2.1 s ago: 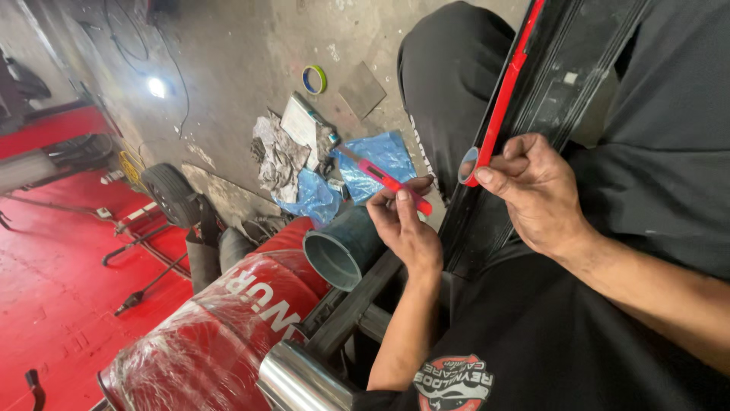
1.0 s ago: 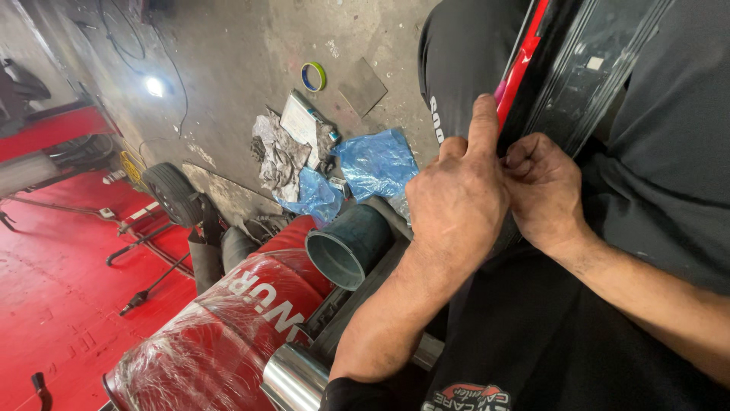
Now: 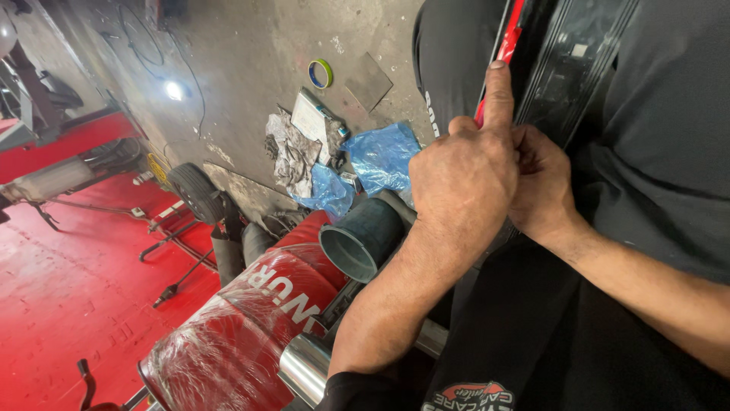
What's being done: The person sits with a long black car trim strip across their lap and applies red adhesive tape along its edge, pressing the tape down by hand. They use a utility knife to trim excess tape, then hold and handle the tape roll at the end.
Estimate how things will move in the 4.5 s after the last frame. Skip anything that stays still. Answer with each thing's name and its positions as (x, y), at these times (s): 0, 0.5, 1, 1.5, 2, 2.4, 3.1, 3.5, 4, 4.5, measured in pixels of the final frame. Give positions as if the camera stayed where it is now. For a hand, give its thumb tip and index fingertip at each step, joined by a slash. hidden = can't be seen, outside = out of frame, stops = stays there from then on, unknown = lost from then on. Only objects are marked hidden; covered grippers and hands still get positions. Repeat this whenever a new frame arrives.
long black car trim strip: (553, 94) (547, 100) stops
pink and red utility knife: (500, 59) (483, 117) (478, 125) (477, 134) (477, 139) (476, 143) (475, 145) (475, 149) (474, 154) (475, 162)
left hand: (502, 135)/(487, 64) (496, 144)/(484, 73) (492, 157)/(479, 82) (496, 163)/(478, 92) (488, 173)/(483, 104) (485, 174)/(482, 104) (485, 170)/(480, 108) (486, 177)/(480, 111) (488, 182)/(475, 112) (491, 189)/(475, 122)

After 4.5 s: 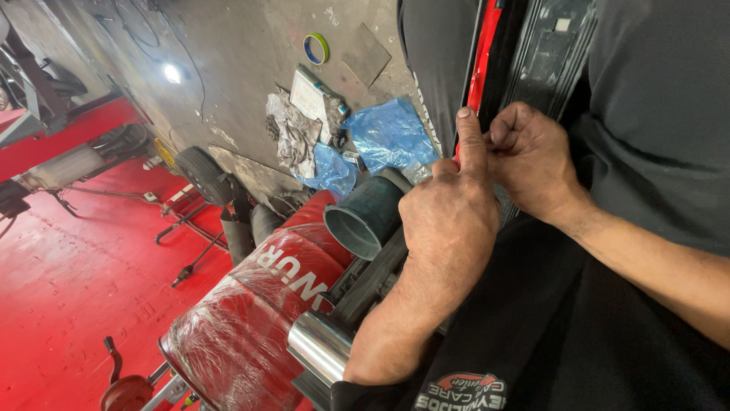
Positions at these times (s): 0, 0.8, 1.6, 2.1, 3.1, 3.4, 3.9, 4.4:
long black car trim strip: (532, 89) (540, 86) (542, 78) (550, 74) (534, 98) (534, 98) (523, 115) (522, 118)
pink and red utility knife: (459, 152) (463, 160) (431, 139) (463, 176) (490, 167) (489, 168) (492, 170) (493, 175)
left hand: (476, 178)/(457, 112) (480, 184)/(460, 120) (438, 150)/(423, 133) (490, 167)/(466, 156) (493, 165)/(475, 142) (493, 166)/(472, 143) (495, 162)/(474, 143) (490, 167)/(470, 149)
right hand: (472, 152)/(494, 142) (481, 147)/(500, 140) (482, 146)/(499, 128) (493, 137)/(512, 116) outside outside (590, 18)/(598, 14) (565, 116)/(589, 105)

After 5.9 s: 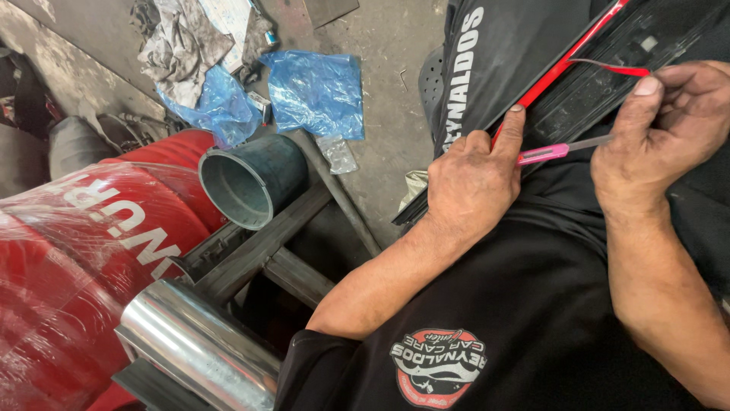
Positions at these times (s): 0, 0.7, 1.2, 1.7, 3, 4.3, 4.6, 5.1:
long black car trim strip: (570, 100) (566, 108) (572, 113) (578, 100) (561, 114) (544, 129) (546, 129) (562, 111)
pink and red utility knife: (540, 155) (527, 142) (529, 144) (534, 90) (544, 66) (472, 116) (479, 117) (464, 128)
left hand: (513, 161)/(520, 107) (502, 146)/(516, 92) (511, 150)/(509, 97) (499, 138)/(497, 74) (516, 112)/(530, 57) (450, 142)/(476, 102) (461, 143)/(486, 101) (467, 167)/(450, 115)
right hand: (646, 93)/(659, 85) (660, 53)/(669, 44) (665, 48)/(677, 43) (665, 43)/(682, 39) (634, 52)/(654, 53) (623, 51)/(639, 52) (623, 55)/(635, 50) (633, 41)/(648, 40)

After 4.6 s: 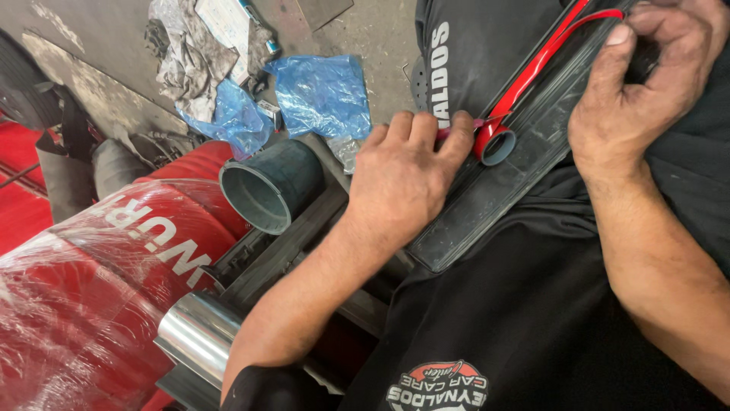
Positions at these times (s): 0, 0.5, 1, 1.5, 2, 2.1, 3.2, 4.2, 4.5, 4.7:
long black car trim strip: (542, 126) (551, 111) (502, 131) (509, 153) (560, 151) (556, 151) (537, 148) (521, 156) stops
pink and red utility knife: (459, 129) (448, 137) (395, 129) (424, 84) (446, 58) (444, 85) (517, 78) (487, 115) (488, 110) (491, 109)
red adhesive tape roll: (496, 145) (496, 145) (496, 145) (496, 145) (496, 145) (496, 145) (463, 110) (384, 63) (382, 62) (387, 56)
left hand: (443, 156)/(464, 112) (455, 176)/(429, 128) (385, 131)/(367, 116) (410, 93)/(383, 82) (418, 99)/(375, 71) (430, 109)/(391, 81) (478, 94)/(482, 68) (450, 111)/(445, 100) (452, 106)/(446, 97) (455, 105)/(443, 100)
right hand: (619, 41)/(634, 34) (628, 25)/(646, 22) (628, 103)/(639, 95) (648, 176)/(670, 161) (545, 93)/(557, 79) (540, 91)/(552, 77) (541, 85)/(544, 79) (511, 97)/(528, 111) (507, 93)/(537, 111) (510, 95)/(536, 107)

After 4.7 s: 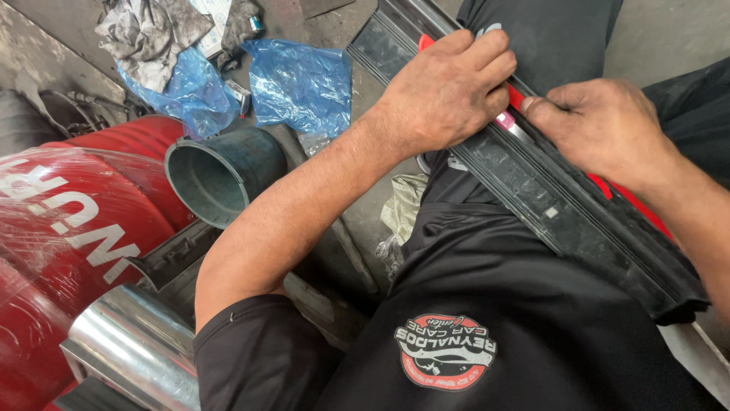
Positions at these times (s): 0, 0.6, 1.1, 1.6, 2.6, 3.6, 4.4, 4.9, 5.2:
long black car trim strip: (536, 166) (531, 164) (531, 167) (531, 169) (534, 160) (533, 166) (580, 178) (545, 171) (557, 187)
pink and red utility knife: (504, 120) (482, 133) (490, 121) (496, 123) (445, 164) (488, 117) stops
red adhesive tape roll: (428, 43) (475, 78) (475, 78) (475, 78) (475, 78) (428, 13) (706, 102) (692, 107) (635, 135)
left hand: (485, 106)/(472, 100) (473, 151)/(467, 100) (469, 153)/(476, 113) (475, 159)/(479, 119) (496, 187)/(512, 150) (424, 38)/(409, 4) (623, 203)/(640, 173) (599, 212)/(618, 195) (581, 160)/(570, 160)
right hand: (530, 108)/(546, 125) (540, 113)/(538, 113) (532, 106)/(534, 106) (538, 104)/(534, 107) (535, 108)/(537, 106) (534, 111)/(537, 101) outside/(686, 118) (705, 125)/(667, 122) (671, 123)/(643, 115)

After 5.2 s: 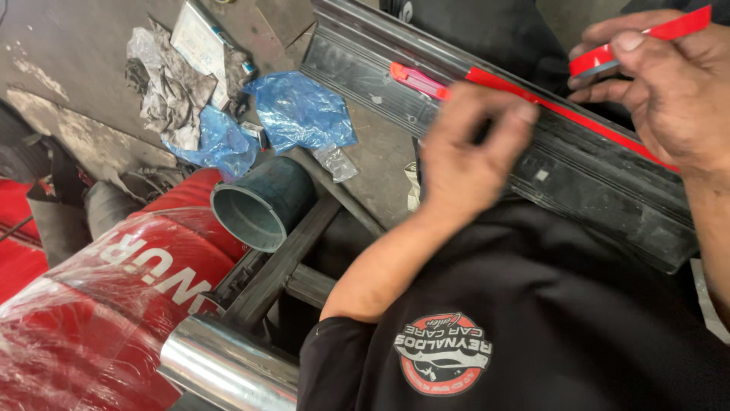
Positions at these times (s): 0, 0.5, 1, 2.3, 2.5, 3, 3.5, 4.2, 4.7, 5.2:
long black car trim strip: (513, 143) (501, 141) (506, 144) (508, 152) (509, 153) (513, 147) (526, 95) (550, 164) (552, 188) (550, 187)
pink and red utility knife: (424, 83) (424, 83) (424, 83) (424, 83) (424, 83) (424, 83) (475, 78) (482, 160) (497, 171) (499, 169)
red adhesive tape roll: (600, 62) (585, 84) (591, 76) (601, 78) (598, 84) (590, 75) (646, 5) (650, 84) (632, 126) (631, 129)
left hand: (528, 110)/(518, 113) (461, 68)/(459, 69) (477, 155)/(470, 111) (520, 133)/(520, 113) (520, 142)/(522, 123) (498, 143)/(501, 118) (438, 90)/(441, 61) (452, 183)/(471, 150) (492, 189)/(524, 154) (498, 187)/(523, 154)
right hand: (629, 39)/(602, 38) (580, 70)/(578, 78) (542, 99)/(568, 86) (544, 103)/(579, 99) (539, 109)/(578, 101) (534, 111)/(548, 69) (563, 41)/(567, 27) (600, 133)/(593, 118) (593, 176)/(572, 153) (584, 178)/(571, 153)

